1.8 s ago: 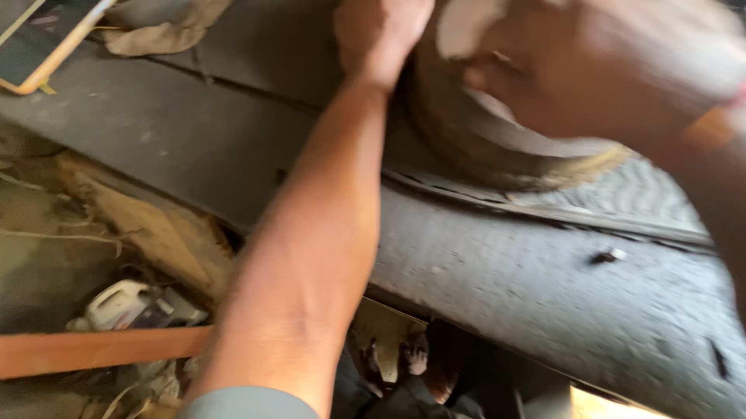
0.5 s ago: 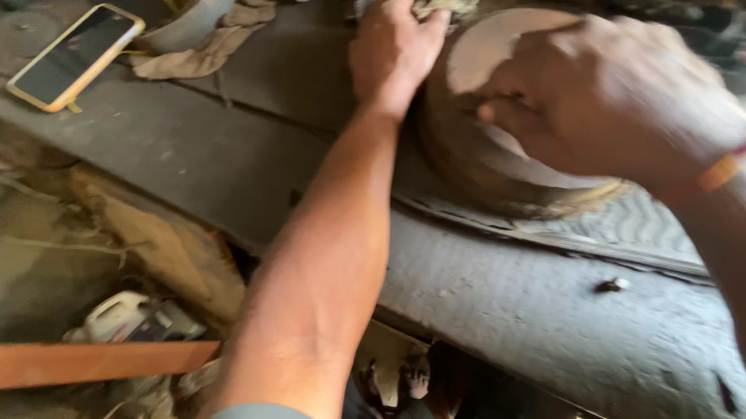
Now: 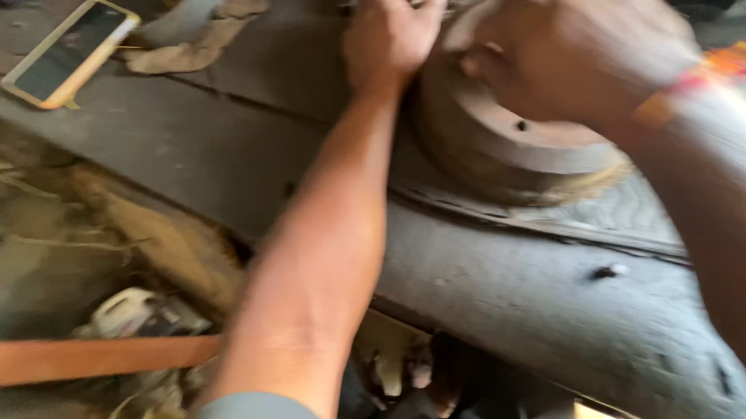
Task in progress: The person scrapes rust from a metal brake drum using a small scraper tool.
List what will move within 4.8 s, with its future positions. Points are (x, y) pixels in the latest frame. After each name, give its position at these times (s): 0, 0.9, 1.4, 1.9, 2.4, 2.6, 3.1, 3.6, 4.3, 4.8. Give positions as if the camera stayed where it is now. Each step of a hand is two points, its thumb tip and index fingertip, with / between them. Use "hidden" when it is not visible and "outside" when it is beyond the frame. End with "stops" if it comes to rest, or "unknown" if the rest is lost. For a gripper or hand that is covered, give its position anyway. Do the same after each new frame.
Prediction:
thin dark metal scraper blade: (552, 112) outside (698, 178) (674, 103) (638, 108) (641, 123) (632, 78) (631, 92) (606, 58) (618, 65)
right hand: (477, 71)/(499, 63) (564, 81)/(562, 78) (665, 104)/(645, 106) (591, 122)/(587, 121) (535, 122)/(546, 112) (534, 126)/(540, 118) (527, 100)/(532, 94) (530, 102)/(538, 95) (515, 86)/(525, 81) (505, 87)/(512, 85)

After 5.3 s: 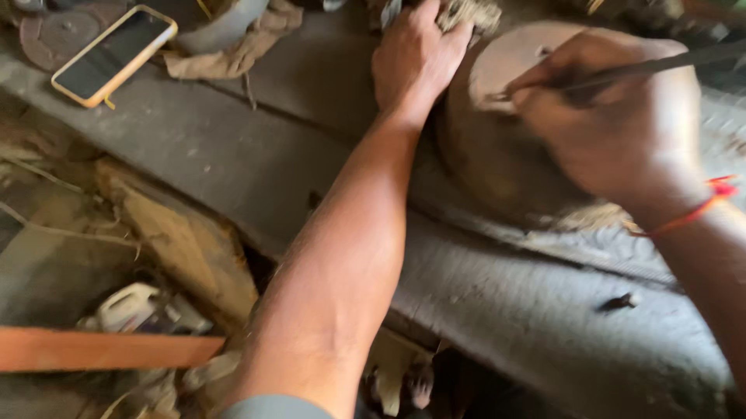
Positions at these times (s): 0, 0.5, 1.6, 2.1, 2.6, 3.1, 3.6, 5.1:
thin dark metal scraper blade: (624, 73) (622, 100) (529, 62) (688, 27) (669, 175) (565, 107) hidden (489, 95)
right hand: (528, 91)/(538, 92) (522, 104)/(529, 102) (498, 73)/(507, 66) (683, 65)/(681, 26) (730, 58)/(707, 40) (572, 135)/(553, 94) (557, 105)/(533, 98) (517, 96)/(542, 96)

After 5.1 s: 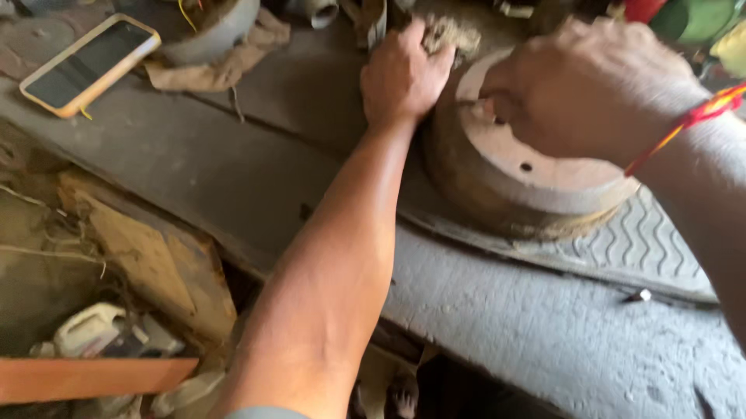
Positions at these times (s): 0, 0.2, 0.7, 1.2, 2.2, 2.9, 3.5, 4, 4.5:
thin dark metal scraper blade: (476, 105) (481, 123) (491, 83) (488, 83) hidden hidden (487, 87) (492, 67) (507, 112)
right hand: (502, 106)/(525, 106) (502, 116)/(537, 123) (488, 90)/(514, 89) (477, 107)/(481, 88) (491, 98)/(495, 92) (482, 90)/(493, 75) (489, 86)/(489, 80) (483, 79)/(487, 64) (512, 110)/(518, 106)

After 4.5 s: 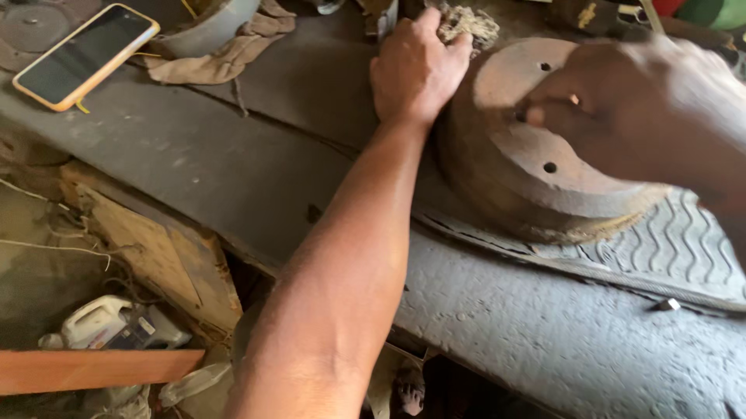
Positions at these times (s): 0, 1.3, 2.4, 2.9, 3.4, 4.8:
thin dark metal scraper blade: (530, 107) (516, 68) (527, 116) (542, 50) (549, 41) (529, 60)
right hand: (536, 105)/(542, 101) (522, 73)/(520, 65) (552, 103)/(554, 104) (555, 62)/(556, 53) (546, 54)/(547, 49) (550, 56)/(557, 47)

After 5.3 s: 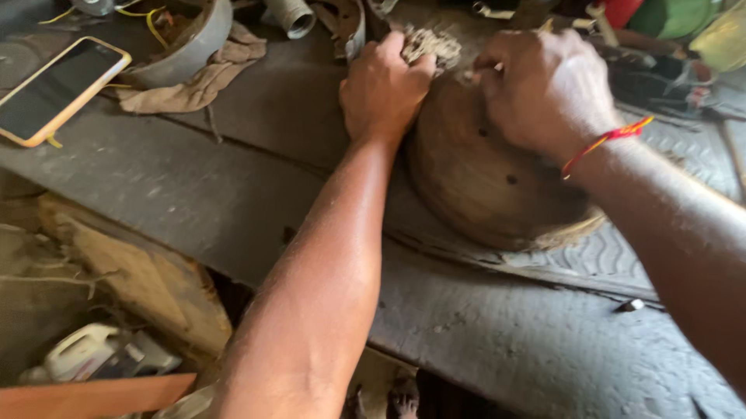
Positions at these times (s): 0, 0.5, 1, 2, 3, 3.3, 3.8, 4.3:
thin dark metal scraper blade: (480, 72) hidden hidden hidden (611, 121) (673, 119) (623, 151) (580, 105)
clump of dirty cotton waste: (430, 47) (425, 52) (429, 49) (424, 53) (401, 43) (410, 46) (372, 55) (372, 55)
left hand: (425, 56)/(399, 43) (424, 54)/(399, 45) (424, 56)/(400, 45) (425, 58)/(398, 46) (403, 56)/(377, 13) (430, 38)/(430, 8) (459, 34)/(469, 49) (455, 30)/(465, 45)
right hand: (498, 68)/(498, 59) (511, 70)/(510, 60) (520, 60)/(524, 51) (506, 56)/(516, 48) (610, 138)/(609, 104) (652, 125)/(666, 99) (624, 154)/(610, 140) (596, 109)/(593, 105)

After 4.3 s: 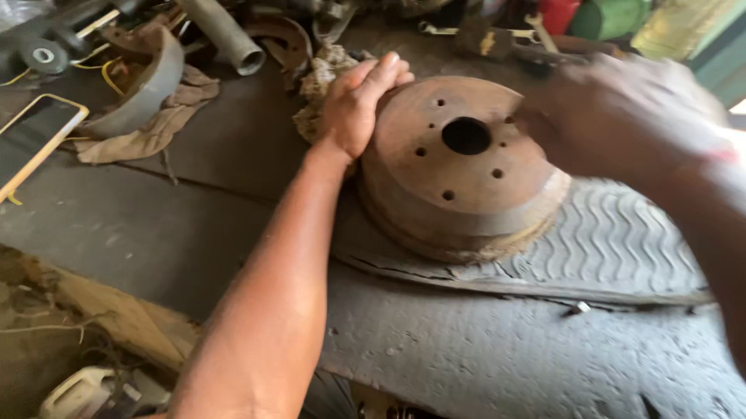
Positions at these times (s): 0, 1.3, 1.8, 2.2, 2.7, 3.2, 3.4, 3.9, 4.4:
thin dark metal scraper blade: (513, 120) (485, 116) (477, 84) (481, 91) (485, 75) (460, 100) (483, 97) (471, 102) (458, 91)
left hand: (388, 60)/(406, 69) (373, 65)/(394, 67) (375, 51)/(393, 52) (381, 57)/(396, 58) (379, 56)/(399, 57) (370, 59)/(390, 62) (369, 56)/(390, 57) (371, 44)/(388, 43) (363, 57)/(389, 58)
right hand: (525, 124)/(527, 118) (488, 115)/(476, 109) (490, 86)/(488, 74) (494, 93)/(506, 89) (485, 86)/(485, 65) (450, 127)/(446, 106) (483, 111)/(481, 91) (485, 117)/(491, 98) (452, 100)/(455, 73)

